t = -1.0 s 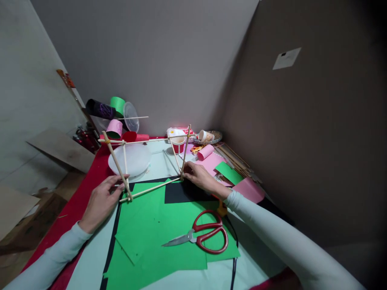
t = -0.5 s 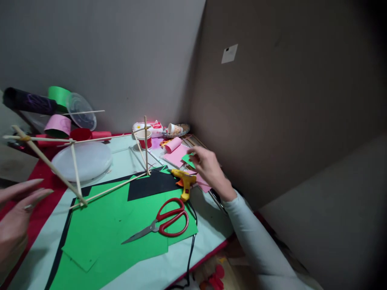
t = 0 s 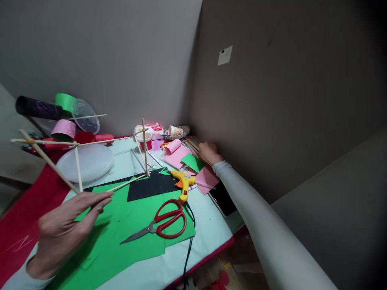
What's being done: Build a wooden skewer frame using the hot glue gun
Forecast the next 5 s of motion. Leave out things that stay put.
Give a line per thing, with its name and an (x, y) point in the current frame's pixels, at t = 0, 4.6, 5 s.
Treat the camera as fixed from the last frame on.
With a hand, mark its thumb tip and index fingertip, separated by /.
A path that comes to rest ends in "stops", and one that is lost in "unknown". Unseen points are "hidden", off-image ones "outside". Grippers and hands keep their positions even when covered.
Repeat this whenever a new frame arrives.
wooden skewer frame: (94, 161) (107, 147) (105, 150)
wooden skewer: hidden (63, 219) (69, 212)
left hand: (110, 202)/(114, 198) (91, 205)/(94, 205) (101, 201)/(108, 200)
right hand: (197, 155)/(200, 150) (144, 157)/(145, 162) (143, 164)/(144, 168)

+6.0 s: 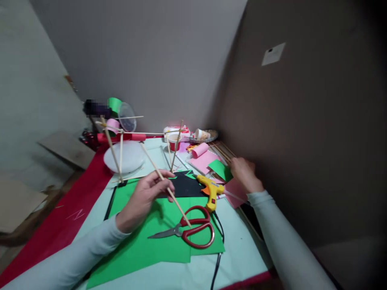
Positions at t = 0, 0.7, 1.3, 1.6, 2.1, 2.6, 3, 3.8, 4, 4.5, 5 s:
wooden skewer: (164, 182) (151, 207) (145, 221) (148, 215) (130, 219) (127, 217) (134, 199) (121, 190) (119, 189) (130, 195) (132, 197)
wooden skewer: hidden (248, 147) (204, 228) (184, 190) (179, 195) (188, 182) (180, 190) (183, 189) (184, 190) (187, 189) (181, 189)
left hand: (172, 179)/(172, 179) (148, 193)/(154, 197) (152, 193)/(158, 199) (147, 190)/(149, 198) (131, 191)/(133, 199) (140, 195)/(143, 203) (136, 191)/(145, 191) (144, 197)/(144, 193) (143, 195)/(150, 201) (154, 214)/(156, 211) (154, 215)/(159, 211)
right hand: (226, 168)/(231, 165) (276, 144)/(276, 145) (198, 159)/(201, 165) (208, 157)/(212, 162) (204, 161)/(209, 167) (205, 161)/(209, 164) (201, 167)/(203, 168) (200, 166)/(202, 167) (200, 165)/(202, 167) (198, 165)/(202, 164) (191, 185)/(181, 184)

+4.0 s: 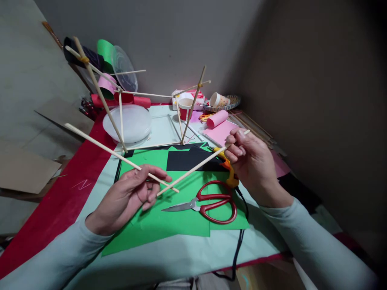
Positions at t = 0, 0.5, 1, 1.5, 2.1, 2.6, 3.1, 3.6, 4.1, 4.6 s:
wooden skewer: (124, 159) (139, 166) (142, 170) (137, 163) (142, 164) (138, 160) (134, 156) (130, 155) (130, 159) (66, 140)
wooden skewer: (203, 164) (206, 163) (196, 163) (247, 134) (206, 156) (191, 164) (189, 159) (176, 152) stops
yellow hot glue gun: (229, 166) (229, 166) (229, 166) (229, 166) (229, 166) (229, 166) (229, 166) (229, 159) (242, 162) (300, 127)
left hand: (156, 167)/(164, 174) (172, 190)/(172, 186) (172, 192)/(176, 186) (167, 175)/(168, 170) (173, 179)/(170, 179) (176, 190)/(170, 180) (170, 176)/(163, 166) (162, 170)/(160, 172) (154, 167)/(158, 173) (102, 144)/(123, 154)
right hand: (235, 132)/(234, 135) (231, 132)/(232, 132) (214, 159)/(200, 157) (241, 132)/(234, 143) (203, 154)/(203, 161) (192, 157)/(198, 160) (198, 160)/(198, 160) (225, 168)/(235, 163) (243, 167)/(252, 163) (265, 149)/(254, 139)

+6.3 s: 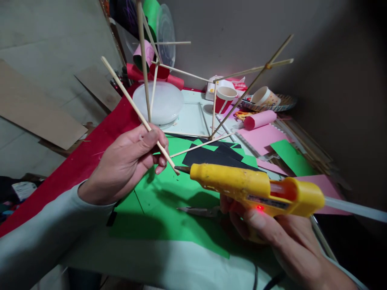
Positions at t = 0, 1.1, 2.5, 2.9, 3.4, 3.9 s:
yellow hot glue gun: (257, 192) (253, 189) (249, 186) (248, 185) (267, 154) hidden
left hand: (165, 126)/(165, 145) (164, 126)/(164, 147) (162, 130)/(165, 146) (161, 130)/(167, 147) (158, 130)/(163, 132) (160, 132)/(160, 141)
right hand: (239, 210)/(220, 202) (237, 208)/(232, 222) (232, 203)/(228, 214) (234, 202)/(233, 221) (271, 154)/(250, 167) unknown

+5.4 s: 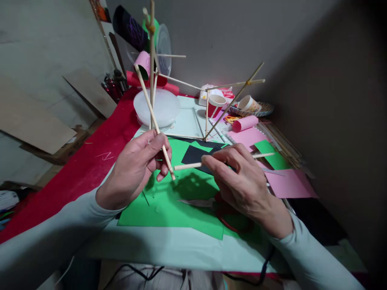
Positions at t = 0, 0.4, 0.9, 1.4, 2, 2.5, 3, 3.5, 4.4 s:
wooden skewer: (155, 123) (162, 127) (163, 128) (163, 129) (166, 133) (164, 139) (167, 135) (167, 133) (174, 151)
wooden skewer: (224, 161) (221, 172) (221, 173) (220, 173) (220, 173) (215, 174) (216, 173) (218, 173) (222, 182)
left hand: (167, 135)/(167, 148) (175, 141)/(173, 156) (174, 140)/(173, 156) (176, 142)/(173, 158) (181, 144)/(174, 161) (177, 151)/(167, 163) (184, 148)/(172, 161) (180, 149)/(175, 163) (187, 154)/(180, 172)
right hand: (217, 165)/(201, 164) (213, 177)/(197, 174) (212, 179)/(196, 174) (213, 181)/(197, 175) (211, 183)/(195, 175) (213, 184)/(195, 175) (214, 184)/(196, 176) (213, 184)/(195, 178) (215, 192)/(196, 183)

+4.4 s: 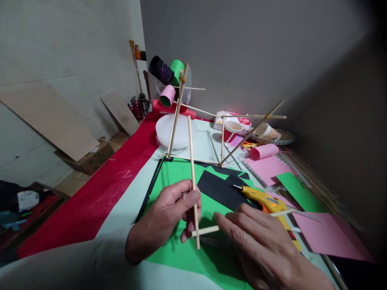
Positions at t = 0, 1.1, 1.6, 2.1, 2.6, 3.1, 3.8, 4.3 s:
wooden skewer: (244, 222) (240, 220) (240, 221) (241, 220) (241, 219) (239, 217) (242, 213) (242, 213)
left hand: (208, 189)/(198, 205) (201, 188)/(197, 203) (202, 189)/(198, 204) (201, 189)/(197, 204) (201, 188)/(197, 201) (201, 186)/(199, 200) (207, 192)/(209, 198) (206, 197)/(208, 200)
right hand: (236, 235)/(214, 220) (230, 229)/(214, 218) (229, 228)/(213, 220) (231, 227)/(217, 222) (230, 228)/(215, 219) (228, 224)/(214, 216) (232, 218)/(217, 209) (233, 218)/(218, 208)

